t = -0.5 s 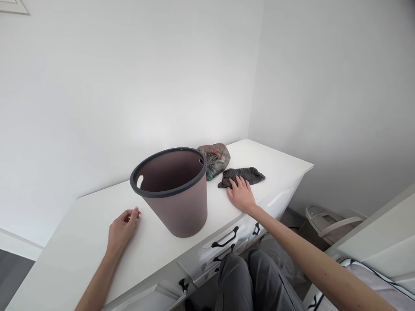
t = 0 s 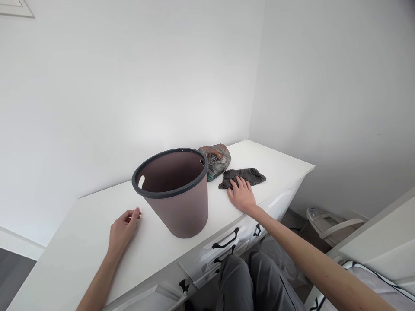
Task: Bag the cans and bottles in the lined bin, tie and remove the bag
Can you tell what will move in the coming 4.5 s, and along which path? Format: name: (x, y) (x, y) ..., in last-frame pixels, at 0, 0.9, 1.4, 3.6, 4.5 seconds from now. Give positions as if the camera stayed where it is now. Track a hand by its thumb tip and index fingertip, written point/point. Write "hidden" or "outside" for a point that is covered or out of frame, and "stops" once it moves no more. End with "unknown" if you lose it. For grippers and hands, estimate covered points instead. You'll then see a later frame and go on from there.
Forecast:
black plastic bin liner: (243, 178) (241, 182) (240, 189) (227, 264) (278, 288)
left hand: (140, 209)/(140, 217) (139, 210)/(140, 218) (137, 213)/(139, 221) (205, 271)/(198, 252) (268, 309)/(280, 277)
right hand: (230, 189)/(232, 180) (230, 195)/(230, 186) (230, 205)/(228, 195) (264, 260)/(241, 251) (300, 256)/(304, 275)

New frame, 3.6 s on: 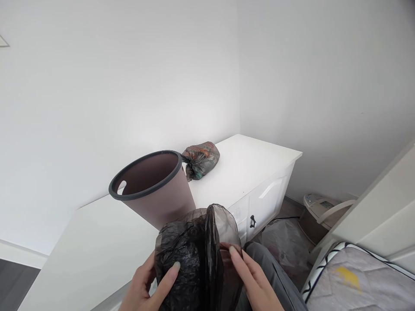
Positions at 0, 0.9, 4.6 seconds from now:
black plastic bin liner: (198, 257) (221, 273) (44, 240)
left hand: (176, 266)/(177, 249) (216, 293)/(231, 264) (5, 287)/(20, 249)
right hand: (234, 251)/(218, 244) (244, 243)/(244, 259) (125, 198)/(124, 199)

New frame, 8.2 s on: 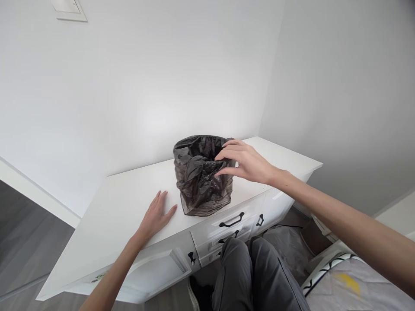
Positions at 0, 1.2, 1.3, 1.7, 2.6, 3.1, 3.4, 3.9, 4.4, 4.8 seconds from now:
mauve waste bin with dark rim: (204, 175) (264, 151) stops
black plastic bin liner: (203, 173) (264, 150) stops
left hand: (175, 207)/(168, 192) (173, 203)/(169, 194) (173, 200)/(169, 192) (176, 187)/(172, 181) (164, 181)/(167, 180) (167, 188)/(167, 190) (167, 189)/(168, 191) (167, 190)/(169, 192) stops
right hand: (213, 175)/(213, 166) (222, 186)/(219, 183) (221, 183)/(219, 181) (218, 177)/(218, 176) (219, 175)/(218, 175) (218, 175)/(217, 175) (218, 176)/(217, 176) (218, 174)/(219, 177) (218, 171)/(216, 164) (214, 169)/(211, 159)

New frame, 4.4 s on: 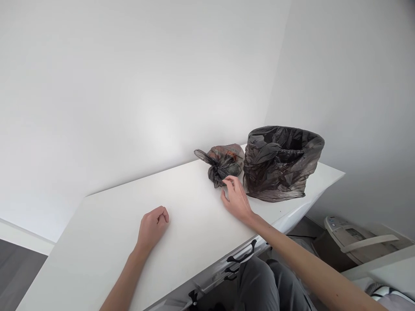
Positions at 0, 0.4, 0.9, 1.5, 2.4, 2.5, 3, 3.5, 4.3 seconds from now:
translucent gray bag of cans and bottles: (225, 163) (225, 163) (223, 163) (202, 182) (195, 186) (196, 186) (196, 188) stops
orange soda can: hidden hidden hidden (205, 168) (198, 170) stops
left hand: (161, 220)/(164, 224) (160, 221)/(165, 224) (162, 219)/(166, 223) (176, 211)/(175, 206) (180, 208)/(178, 204) (182, 210)/(180, 208) (185, 216)/(183, 217) (184, 214)/(181, 212) (183, 213)/(180, 216)
right hand: (225, 190)/(223, 181) (219, 187)/(215, 174) (219, 189)/(216, 178) (204, 217)/(189, 204) (203, 217)/(190, 208) (202, 216)/(190, 209) (198, 212)/(198, 216) (203, 210)/(202, 206) (214, 200)/(215, 203)

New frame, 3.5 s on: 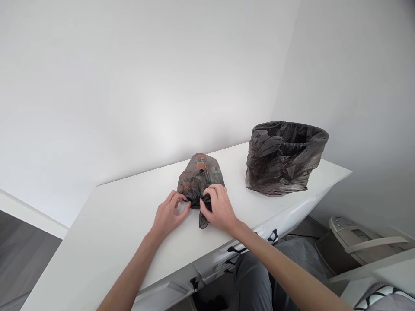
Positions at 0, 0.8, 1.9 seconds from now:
orange soda can: (200, 164) (202, 164) (210, 164)
left hand: (187, 203)/(184, 201) (186, 202)/(183, 206) (165, 202)/(152, 188)
right hand: (204, 200)/(204, 196) (216, 191)/(216, 193) (224, 186)/(223, 193)

